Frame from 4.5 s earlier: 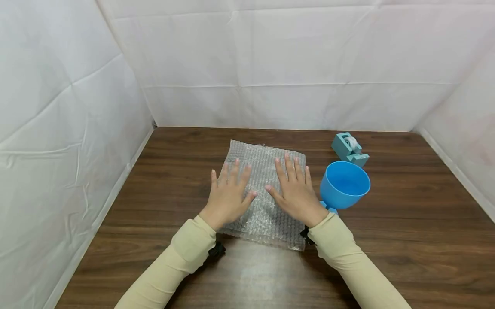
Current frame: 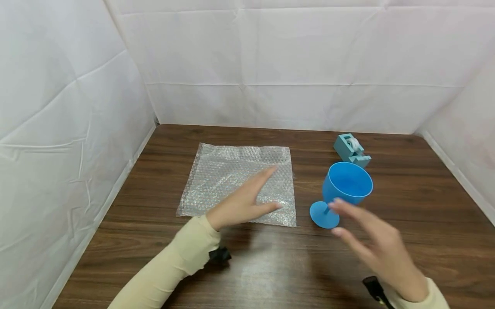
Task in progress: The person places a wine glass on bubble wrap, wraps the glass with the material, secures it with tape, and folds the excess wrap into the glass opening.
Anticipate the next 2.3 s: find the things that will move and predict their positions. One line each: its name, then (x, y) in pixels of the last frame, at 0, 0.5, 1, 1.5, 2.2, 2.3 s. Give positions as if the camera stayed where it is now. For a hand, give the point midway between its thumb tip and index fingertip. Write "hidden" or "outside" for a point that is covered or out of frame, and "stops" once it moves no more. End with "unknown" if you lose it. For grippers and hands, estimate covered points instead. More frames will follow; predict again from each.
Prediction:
blue plastic wine glass: (343, 195) (343, 195) (342, 196) (339, 185) (281, 161) (271, 160)
left hand: (281, 182) (322, 177) (333, 182) (332, 175) (275, 146) (265, 144)
right hand: (333, 214) (370, 184) (350, 189) (347, 179) (294, 147) (284, 145)

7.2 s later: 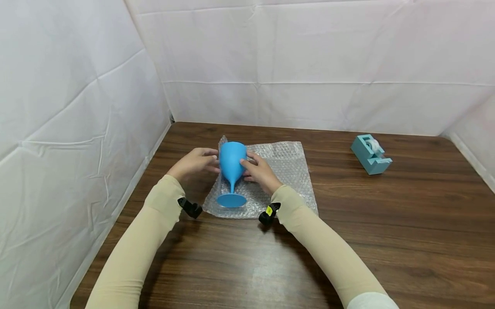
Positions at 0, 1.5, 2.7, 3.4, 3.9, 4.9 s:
blue plastic wine glass: (233, 169) (241, 168) (245, 168) (246, 169) (247, 169) (250, 169)
left hand: (220, 155) (230, 157) (237, 156) (239, 157) (241, 161) (247, 160)
right hand: (246, 156) (254, 156) (257, 164) (257, 168) (259, 168) (262, 165)

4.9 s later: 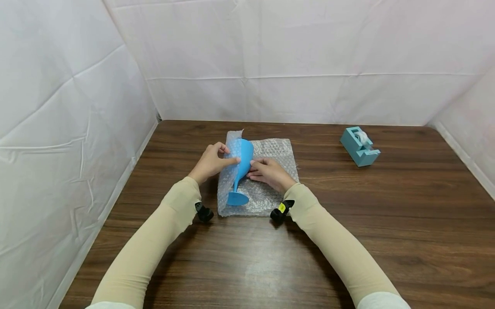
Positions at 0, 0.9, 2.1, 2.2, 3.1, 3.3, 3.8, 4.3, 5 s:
clear bubble wrap sheet: (251, 185) (253, 184) (254, 180) (254, 180) (255, 176) (255, 176) (256, 176) (257, 175) (260, 175)
blue plastic wine glass: (241, 167) (244, 166) (247, 166) (247, 166) (248, 167) (248, 167) (251, 166) (253, 166) (257, 165)
left hand: (236, 157) (235, 151) (242, 148) (243, 148) (248, 148) (247, 147) (243, 145) (244, 147) (251, 146)
right hand: (252, 161) (255, 165) (260, 164) (261, 165) (262, 159) (261, 160) (264, 160) (266, 161) (271, 163)

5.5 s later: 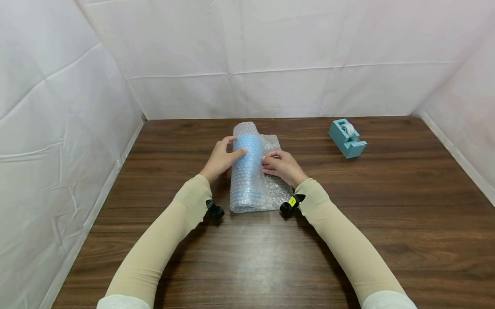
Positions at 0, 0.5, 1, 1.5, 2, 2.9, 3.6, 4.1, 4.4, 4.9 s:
clear bubble wrap sheet: (252, 172) (253, 172) (255, 172) (256, 171) (258, 171) (259, 171) (261, 170) (263, 170) stops
blue plastic wine glass: (248, 162) (250, 163) (251, 162) (252, 163) (254, 163) (256, 163) (259, 162) (261, 162) stops
left hand: (243, 143) (246, 142) (246, 139) (246, 141) (247, 142) (250, 143) (254, 144) (257, 146) (253, 146) (257, 147)
right hand: (265, 159) (265, 160) (268, 159) (268, 159) (270, 159) (272, 160) (275, 155) stops

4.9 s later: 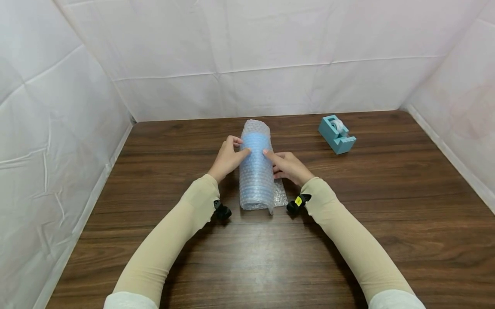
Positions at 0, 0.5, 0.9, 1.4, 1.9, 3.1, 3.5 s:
clear bubble wrap sheet: (258, 167) (259, 167) (260, 167) (260, 167) (259, 168) (251, 167) (247, 168)
blue plastic wine glass: (256, 160) (258, 160) (259, 160) (260, 161) (259, 161) (249, 160) (245, 162)
left hand: (248, 146) (249, 147) (252, 146) (253, 147) (251, 148) (239, 145) (232, 146)

